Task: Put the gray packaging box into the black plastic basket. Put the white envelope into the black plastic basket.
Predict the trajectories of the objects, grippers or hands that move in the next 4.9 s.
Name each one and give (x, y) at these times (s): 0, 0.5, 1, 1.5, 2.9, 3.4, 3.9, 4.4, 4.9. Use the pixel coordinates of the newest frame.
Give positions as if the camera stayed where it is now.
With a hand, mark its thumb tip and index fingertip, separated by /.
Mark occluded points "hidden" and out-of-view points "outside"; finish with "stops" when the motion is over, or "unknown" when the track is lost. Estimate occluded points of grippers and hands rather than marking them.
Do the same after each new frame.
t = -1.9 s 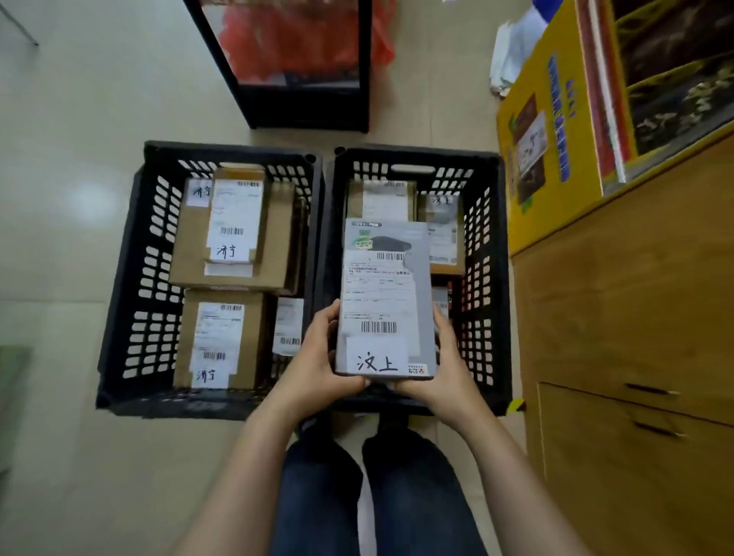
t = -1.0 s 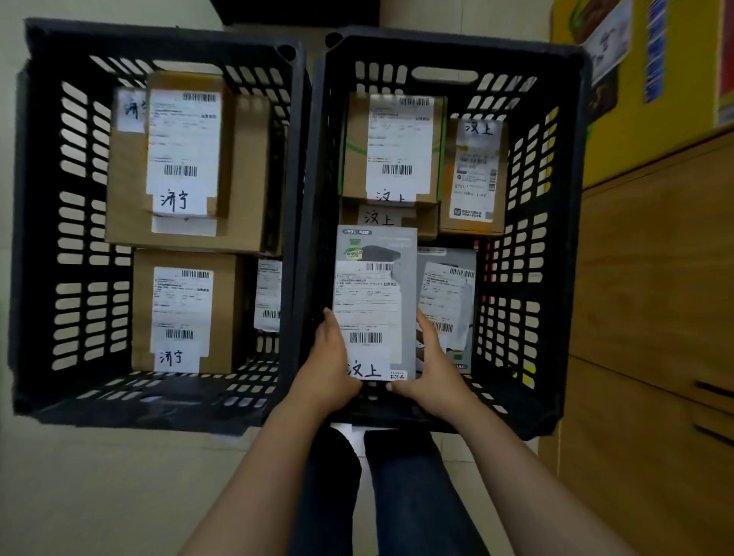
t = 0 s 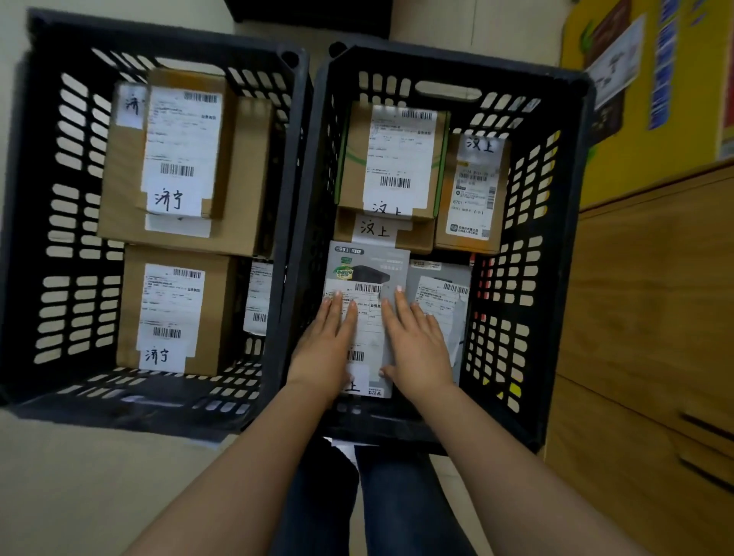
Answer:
left hand: (349, 363)/(350, 294) (302, 359)/(278, 313) outside unknown
right hand: (383, 364)/(386, 292) (352, 337)/(324, 290) outside unknown

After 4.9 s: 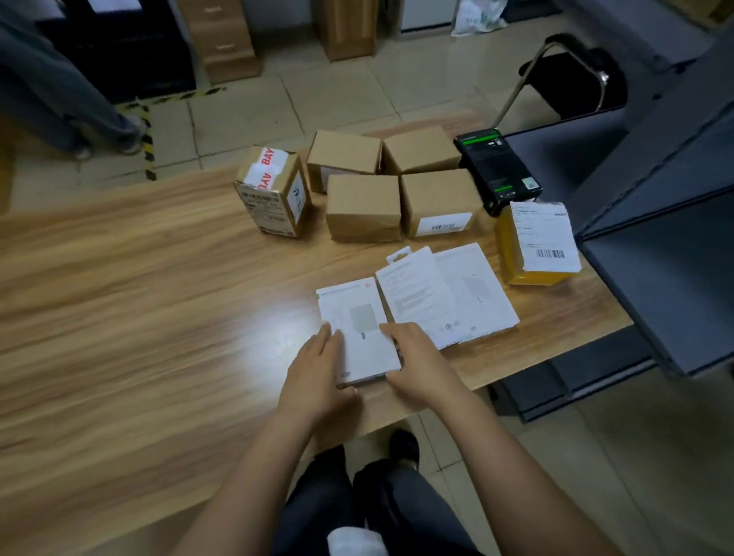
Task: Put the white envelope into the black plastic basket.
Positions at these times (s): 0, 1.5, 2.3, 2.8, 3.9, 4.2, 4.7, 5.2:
flat white envelope package: (358, 329) (208, 356) (199, 355) (118, 204) hidden hidden hidden hidden
left hand: (361, 383)/(337, 322) (207, 419)/(164, 365) (140, 440)/(115, 399) (71, 317)/(21, 260) unknown
right hand: (389, 367)/(382, 322) (236, 401)/(219, 347) (167, 414)/(233, 329) (109, 293)/(170, 183) unknown

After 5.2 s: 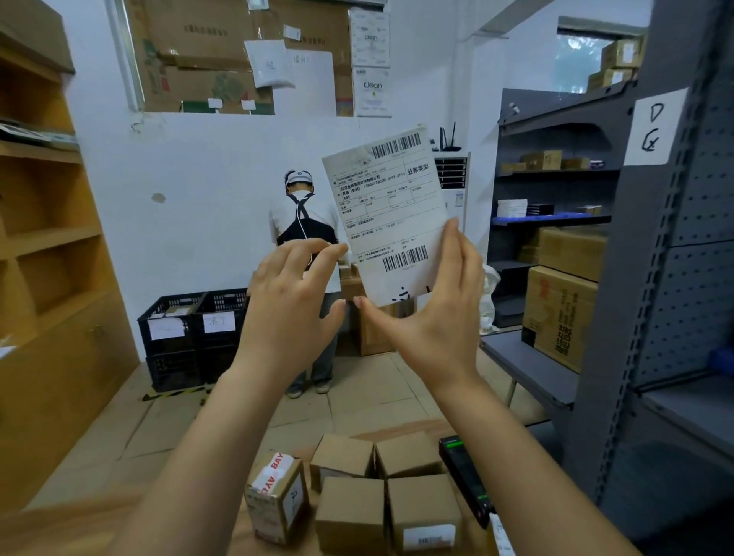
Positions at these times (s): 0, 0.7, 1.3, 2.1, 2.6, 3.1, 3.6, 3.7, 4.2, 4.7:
flat white envelope package: (390, 217) (383, 254) (321, 321) hidden hidden hidden hidden hidden hidden hidden
left hand: (337, 301)/(336, 247) (317, 346)/(314, 292) (235, 410)/(244, 347) unknown
right hand: (362, 292)/(455, 223) (353, 327)/(444, 261) (265, 400)/(384, 346) unknown

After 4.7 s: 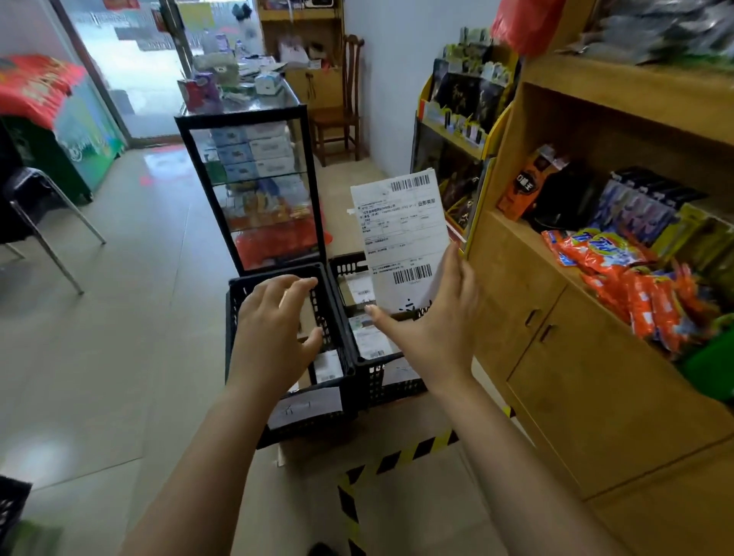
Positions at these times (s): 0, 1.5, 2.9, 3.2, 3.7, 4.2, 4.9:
flat white envelope package: (403, 242) (415, 212) (388, 282) (388, 279) (388, 279) (388, 279) hidden
left hand: (317, 334)/(310, 284) (389, 246)/(385, 227) (378, 304)/(373, 282) (375, 282)/(372, 267) (369, 246)/(357, 232) (319, 276)/(294, 261) unknown
right hand: (370, 304)/(455, 243) (406, 234)/(436, 211) (388, 292)/(386, 283) (391, 271)/(390, 263) (383, 232)/(377, 222) (328, 256)/(311, 247) unknown

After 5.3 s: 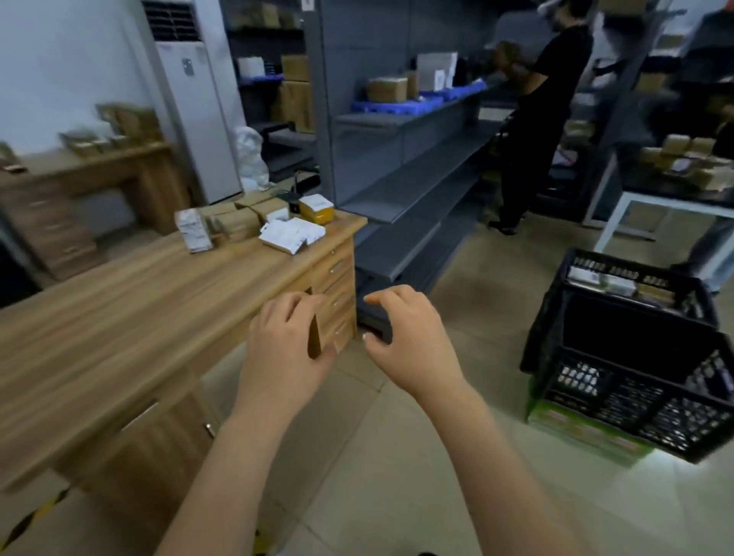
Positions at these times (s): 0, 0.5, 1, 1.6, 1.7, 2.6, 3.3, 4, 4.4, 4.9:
yellow box with white shipping label: (317, 209) (317, 209) (317, 209) (317, 209) (317, 209) (315, 206) (299, 189) (239, 231) (244, 254) (243, 255)
left hand: (336, 341)/(327, 295) (365, 230)/(350, 202) (345, 203)/(334, 183) (302, 173)/(298, 160) (301, 172)/(297, 160) (315, 206)/(300, 196) (303, 192)/(288, 175) (253, 230)/(233, 216) (255, 258)/(233, 244) (236, 274)/(218, 267)
right hand: (368, 330)/(366, 301) (394, 229)/(387, 208) (368, 199)/(361, 182) (326, 169)/(322, 157) (326, 170)/(322, 158) (319, 195)/(314, 185) (306, 185)/(301, 172) (247, 226)/(241, 219) (252, 243)/(242, 238) (245, 251)/(251, 239)

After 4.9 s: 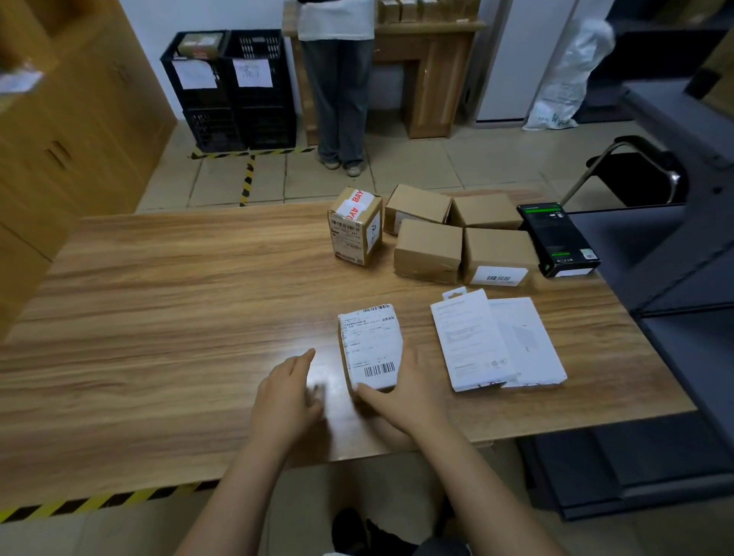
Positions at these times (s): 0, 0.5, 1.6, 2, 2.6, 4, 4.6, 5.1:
yellow box with white shipping label: (372, 347) (367, 343) outside outside (231, 113) hidden hidden hidden
left hand: (322, 394)/(312, 356) (304, 406)/(303, 359) (329, 143)/(320, 33) (360, 132)/(354, 29) (198, 252)/(137, 182) unknown
right hand: (352, 386)/(398, 338) (345, 379)/(397, 345) (400, 124)/outside (431, 113)/outside (264, 204)/(306, 69) unknown

